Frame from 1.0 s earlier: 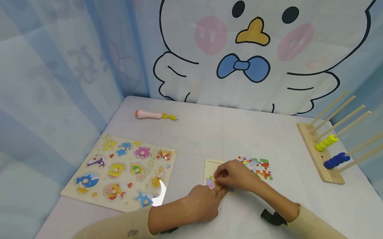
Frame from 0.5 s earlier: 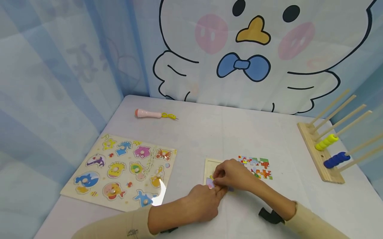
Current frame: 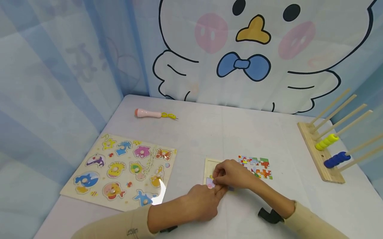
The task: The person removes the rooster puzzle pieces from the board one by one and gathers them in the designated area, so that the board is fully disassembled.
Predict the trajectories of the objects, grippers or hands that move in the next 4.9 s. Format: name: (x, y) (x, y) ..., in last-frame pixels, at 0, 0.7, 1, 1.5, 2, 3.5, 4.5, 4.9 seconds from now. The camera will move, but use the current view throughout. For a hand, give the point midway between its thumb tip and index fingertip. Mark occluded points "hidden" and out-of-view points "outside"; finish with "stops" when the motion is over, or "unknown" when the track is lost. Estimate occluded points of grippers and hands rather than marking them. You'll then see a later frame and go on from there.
lilac jigsaw piece: (210, 183) (210, 182) (210, 182) (210, 183) (221, 174) (244, 184) stops
right hand: (216, 181) (216, 180) (216, 180) (216, 179) (226, 171) (248, 181) (248, 177) (230, 178)

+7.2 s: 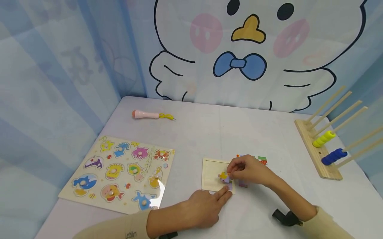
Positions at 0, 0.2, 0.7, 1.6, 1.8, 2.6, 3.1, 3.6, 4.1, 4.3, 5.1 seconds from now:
yellow and purple jigsaw piece: (224, 177) (237, 177) (255, 185) stops
green and purple jigsaw piece: (229, 187) (229, 187) (229, 187) (229, 187) (229, 187) (229, 187) (227, 183) (227, 183) (227, 185) (228, 185) (259, 179)
left hand: (225, 202) (226, 202) (226, 202) (226, 201) (226, 201) (226, 202) (225, 202) (225, 200) (218, 193) stops
right hand: (231, 176) (243, 174) (260, 181) (259, 182) (259, 182) (243, 179) (231, 182) (231, 184) (232, 183) (232, 184) (262, 178)

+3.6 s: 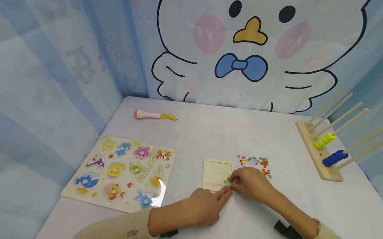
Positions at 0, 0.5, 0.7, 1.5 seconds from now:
green and purple jigsaw piece: (228, 183) (228, 185) (230, 185) (260, 179)
left hand: (226, 200) (219, 193) stops
right hand: (232, 184) (233, 184) (233, 184) (263, 178)

